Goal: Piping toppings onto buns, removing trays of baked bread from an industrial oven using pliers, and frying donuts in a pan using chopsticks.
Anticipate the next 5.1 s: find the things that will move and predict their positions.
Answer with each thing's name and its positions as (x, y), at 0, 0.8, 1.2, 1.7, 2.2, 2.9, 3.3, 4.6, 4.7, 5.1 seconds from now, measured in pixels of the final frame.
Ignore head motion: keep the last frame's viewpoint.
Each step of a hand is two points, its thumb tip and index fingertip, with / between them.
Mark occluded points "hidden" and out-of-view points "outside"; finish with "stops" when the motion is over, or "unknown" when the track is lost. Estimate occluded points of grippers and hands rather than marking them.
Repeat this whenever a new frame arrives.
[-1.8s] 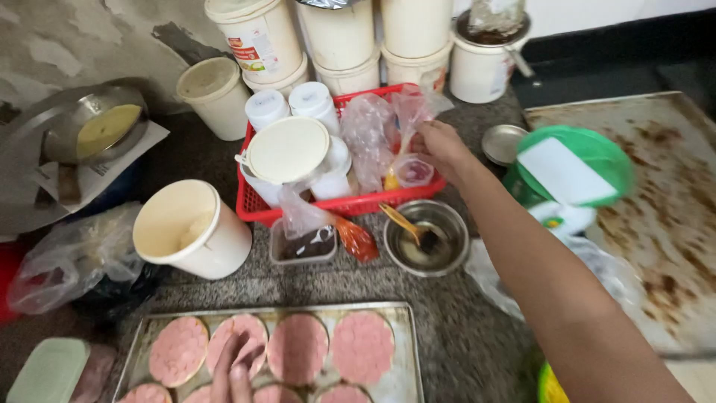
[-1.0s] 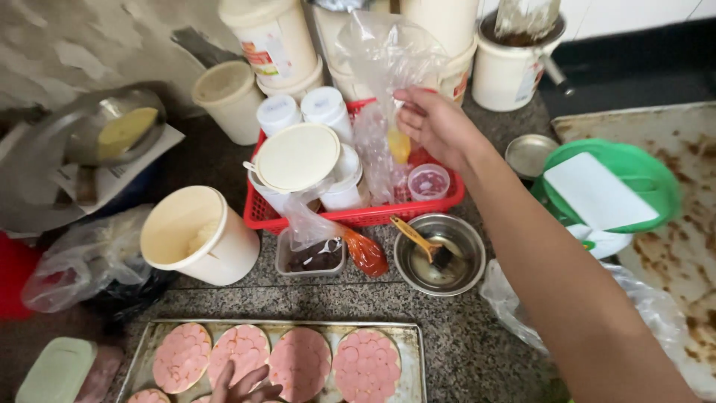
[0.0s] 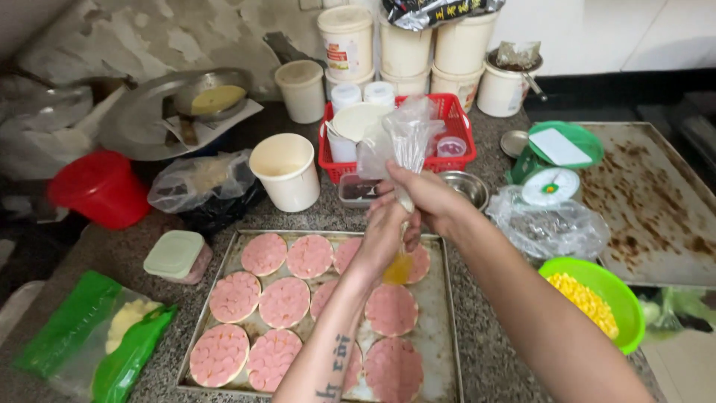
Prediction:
clear piping bag with yellow sauce: (403, 162) (398, 191) (424, 237) (289, 256) (255, 277) (252, 279) (261, 287) (341, 238) (347, 232) (373, 238)
left hand: (409, 208)/(419, 224) (439, 258)/(436, 288) (402, 267)/(401, 207) (311, 224)/(331, 267) (270, 240)/(296, 286) (280, 260)/(296, 314) (294, 259)/(320, 300) (361, 215)/(371, 250) (366, 210)/(375, 242) (396, 220)/(415, 247)
right hand: (388, 163)/(381, 192) (368, 182)/(381, 205) (393, 232)/(414, 239) (397, 295)/(393, 278) (377, 305)/(369, 296) (375, 320)/(383, 340) (396, 310)/(394, 312) (468, 270)/(474, 269) (464, 278)/(474, 269) (458, 282)/(474, 270)

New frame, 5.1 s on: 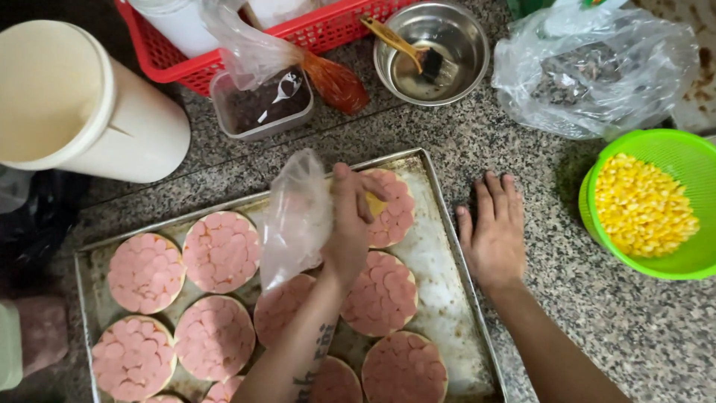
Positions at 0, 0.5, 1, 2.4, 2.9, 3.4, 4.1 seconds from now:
clear piping bag with yellow sauce: (308, 215) (326, 208) (302, 225) (164, 290) (252, 223) (187, 230) (142, 236)
left hand: (337, 168)/(386, 200) (355, 162)/(382, 200) (343, 191)/(369, 216) (173, 223)/(240, 260) (280, 191)/(307, 221) (212, 195)/(248, 226) (163, 201)/(209, 226)
right hand: (455, 208)/(475, 181) (458, 208)/(475, 183) (459, 209)/(476, 182) (456, 199)/(448, 186) (406, 252)/(393, 245) (394, 251)/(386, 245) (373, 258)/(362, 254)

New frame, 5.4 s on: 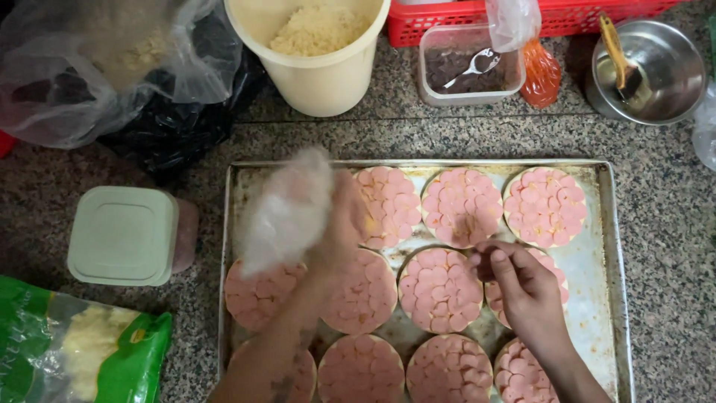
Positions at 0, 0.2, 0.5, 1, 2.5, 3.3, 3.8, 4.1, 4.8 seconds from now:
clear piping bag with yellow sauce: (298, 210) (275, 207) (223, 206) (236, 195) (99, 297) (200, 319) (153, 344) (91, 376) outside
left hand: (342, 182)/(356, 210) (314, 174)/(331, 213) (253, 161)/(291, 191) (268, 161)/(291, 196) (129, 248)/(186, 256) (237, 288)/(269, 298) (185, 288)/(220, 313) (115, 320)/(174, 330) (234, 365)/(257, 373)
right hand: (498, 256)/(479, 250) (493, 255)/(476, 251) (481, 257)/(466, 249) (462, 256)/(445, 250) (436, 263)/(418, 261) (415, 275)/(403, 274) (407, 283)/(394, 280) (410, 295)/(396, 290) (397, 311)/(384, 310)

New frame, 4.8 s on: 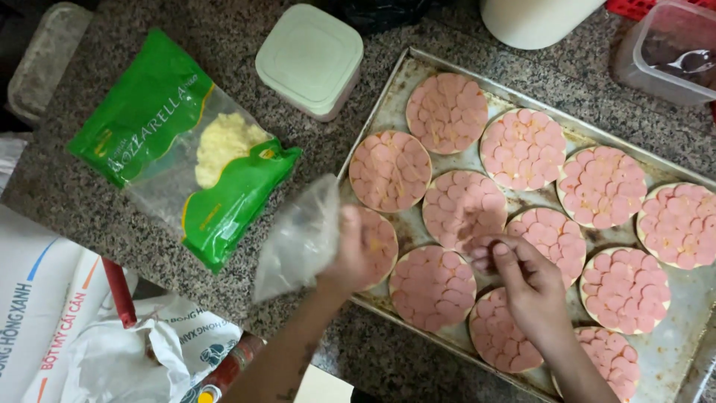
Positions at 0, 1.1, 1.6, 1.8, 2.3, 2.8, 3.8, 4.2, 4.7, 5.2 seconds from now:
clear piping bag with yellow sauce: (308, 235) (237, 265) (282, 305) (367, 291) (356, 265) (350, 298) (469, 327) (488, 321) (430, 295) (425, 308)
left hand: (354, 213)/(364, 232) (266, 223)/(299, 248) (319, 269)/(368, 274) (403, 272)/(433, 282) (400, 246)/(424, 253) (388, 274)/(410, 290) (508, 314)/(540, 336) (565, 333)/(538, 338) (477, 299)/(477, 296) (468, 295)/(478, 319)
right hand: (500, 248)/(479, 245) (492, 257)/(473, 259) (539, 279)/(517, 275) (557, 294)/(532, 288) (565, 304)/(540, 299) (555, 302)/(531, 296) (629, 347)/(604, 336) (648, 377)/(624, 360) (644, 374)/(619, 357) (641, 369)/(617, 355)

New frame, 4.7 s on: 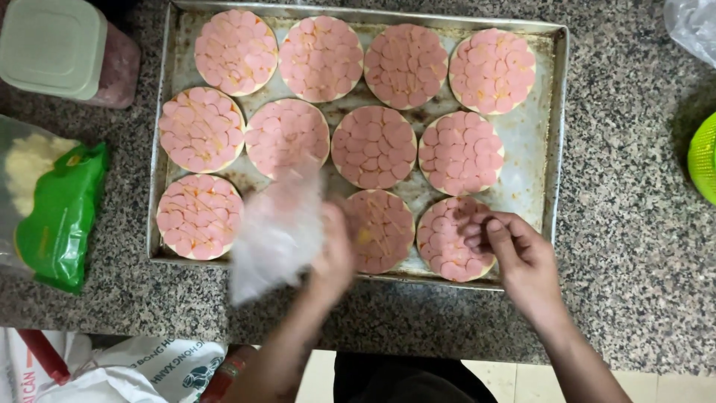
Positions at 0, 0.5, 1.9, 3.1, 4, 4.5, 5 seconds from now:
clear piping bag with yellow sauce: (286, 235) (261, 246) (417, 245) (580, 190) outside (569, 23) (406, 41)
left hand: (331, 221)/(338, 219) (295, 218)/(329, 237) (471, 221)/(468, 255) (527, 247)/(539, 199) (643, 147)/(640, 191) (534, 198)/(536, 225) (508, 122)/(500, 183)
right hand: (492, 224)/(472, 220) (485, 221)/(466, 218) (570, 237)/(559, 220) (515, 258)/(571, 163) outside/(631, 10) outside/(507, 46) (636, 180)/(644, 167)

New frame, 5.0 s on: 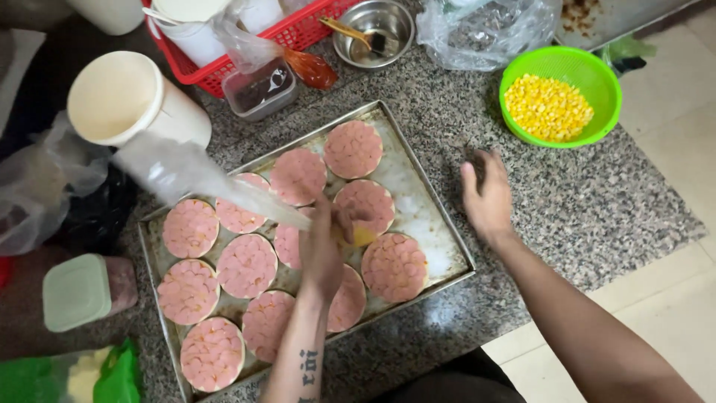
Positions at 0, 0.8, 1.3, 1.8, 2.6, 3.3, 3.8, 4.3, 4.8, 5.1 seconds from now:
clear piping bag with yellow sauce: (241, 193) (252, 155) (237, 145) (225, 156) (164, 193) (187, 205) (190, 223) (123, 222) (117, 236) (79, 240)
left hand: (326, 195)/(348, 226) (337, 163)/(349, 195) (316, 155)/(332, 181) (308, 165)/(322, 191) (247, 179)/(270, 200) (286, 219)/(290, 227) (280, 234)/(289, 246) (211, 209)/(229, 227) (210, 231)/(234, 254) (179, 222)/(206, 240)
right hand: (465, 164)/(471, 151) (451, 183)/(469, 162) (451, 178)/(470, 163) (453, 179)/(471, 164) (465, 173)/(472, 162) (399, 200)/(401, 184) (384, 202)/(390, 187) (368, 213)/(373, 196) (338, 223)/(342, 209) (338, 225)/(339, 215)

